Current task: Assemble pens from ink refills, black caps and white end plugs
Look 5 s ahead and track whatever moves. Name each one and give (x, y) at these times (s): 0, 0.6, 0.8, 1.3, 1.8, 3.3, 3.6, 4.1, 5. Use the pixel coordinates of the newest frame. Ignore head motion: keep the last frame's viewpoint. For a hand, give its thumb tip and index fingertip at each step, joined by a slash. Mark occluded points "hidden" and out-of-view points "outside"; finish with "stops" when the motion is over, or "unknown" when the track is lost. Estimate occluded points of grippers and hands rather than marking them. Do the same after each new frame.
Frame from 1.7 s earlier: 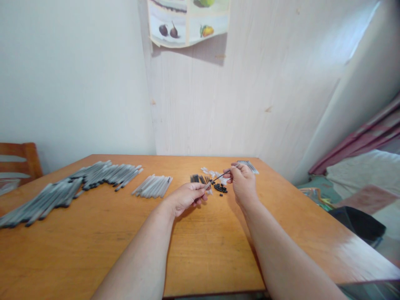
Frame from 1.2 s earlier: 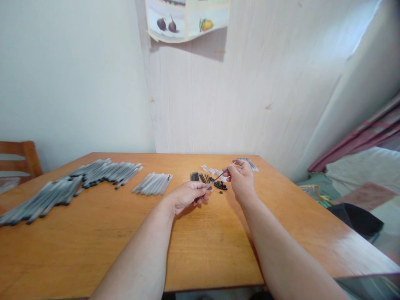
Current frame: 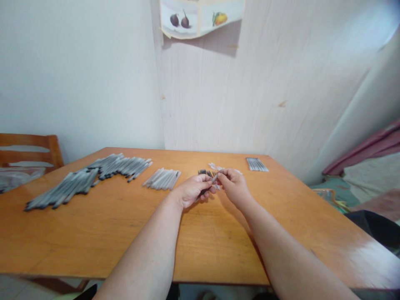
small black pen cap: (229, 190) (229, 190) (229, 190) hidden hidden (222, 174) (222, 174) (222, 175) hidden
right hand: (219, 175)/(217, 180) (220, 176)/(214, 176) (227, 173)/(222, 170) (231, 190)/(230, 191) (231, 189)/(230, 191) (223, 173)/(225, 177) (223, 173)/(225, 178) stops

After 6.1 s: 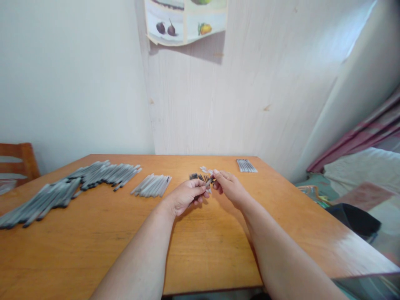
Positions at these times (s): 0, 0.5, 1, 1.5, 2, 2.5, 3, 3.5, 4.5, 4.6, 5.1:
right hand: (214, 171)/(213, 184) (211, 176)/(215, 185) (211, 176)/(216, 189) (213, 176)/(214, 183) (211, 175)/(216, 185) (213, 177)/(213, 181) (211, 177)/(215, 184) (215, 173)/(219, 179) stops

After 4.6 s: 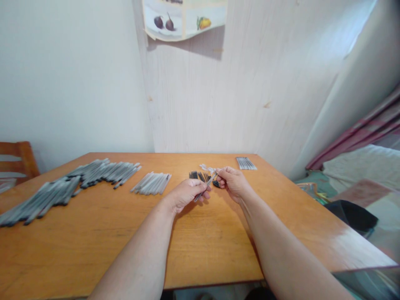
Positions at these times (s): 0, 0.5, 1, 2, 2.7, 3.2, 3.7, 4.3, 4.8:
translucent pen barrel: (207, 185) (207, 184) (207, 184) (193, 174) (194, 175) (191, 174) (185, 170) (184, 169) (189, 172)
small black pen cap: (216, 172) (216, 173) (216, 173) (195, 159) (196, 160) (192, 158) (176, 157) (174, 159) (179, 159)
white end plug: hidden hidden hidden hidden hidden (235, 175) (205, 183) (201, 186) (200, 186)
left hand: (210, 186)/(210, 191) (211, 188)/(210, 192) (210, 188)/(208, 192) (197, 174)/(197, 177) (197, 174)/(198, 177) (195, 173)/(195, 176) (191, 169)/(189, 171) (190, 170)/(188, 171) (193, 171)/(192, 172)
right hand: (216, 169)/(221, 176) (216, 169)/(221, 177) (216, 169)/(220, 177) (232, 179)/(229, 172) (237, 181)/(236, 176) (237, 178)/(235, 180) (207, 186)/(206, 191) (202, 189)/(202, 194) (202, 188)/(201, 191)

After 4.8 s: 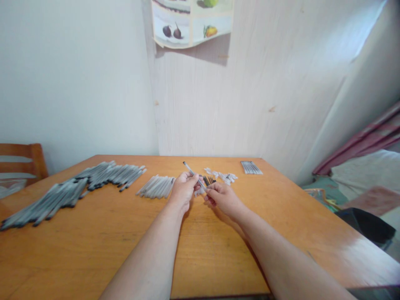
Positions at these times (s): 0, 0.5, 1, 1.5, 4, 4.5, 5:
translucent pen barrel: (194, 176) (194, 176) (195, 176) (195, 176) (195, 174) (197, 173) (209, 180)
small black pen cap: (184, 163) (183, 163) (182, 164) (183, 164) (184, 163) (190, 160) (221, 175)
left hand: (199, 175)/(197, 176) (200, 175)/(198, 176) (201, 174)/(198, 178) (201, 175)/(198, 178) (201, 175)/(199, 177) (204, 177)/(203, 176) (205, 186)/(208, 184)

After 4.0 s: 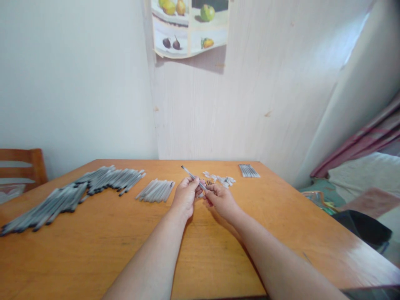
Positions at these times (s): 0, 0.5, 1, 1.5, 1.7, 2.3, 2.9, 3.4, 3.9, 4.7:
translucent pen barrel: (194, 178) (196, 177) (207, 184) (207, 185) (206, 186) (203, 182) (195, 179) (196, 180) (221, 166) (259, 168)
small black pen cap: (182, 167) (189, 164) (219, 179) (216, 185) (216, 186) (214, 174) (186, 166) (184, 169) (212, 155) (254, 160)
left hand: (200, 179)/(198, 180) (202, 181)/(201, 180) (203, 190)/(206, 188) (200, 189)/(203, 187) (200, 189)/(203, 187) (200, 187)/(202, 185) (202, 182)/(201, 182) (203, 181)/(201, 184) (201, 182)/(202, 186) (200, 184)/(200, 188)

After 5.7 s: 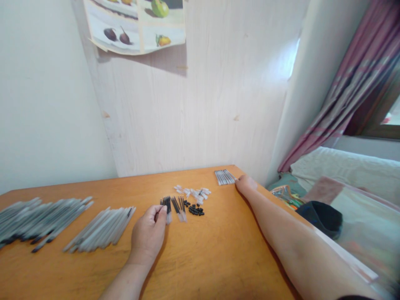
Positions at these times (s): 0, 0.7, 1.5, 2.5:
right hand: (238, 181)/(239, 184) (237, 181)/(238, 184) (238, 180)/(237, 180) (215, 177)/(220, 174)

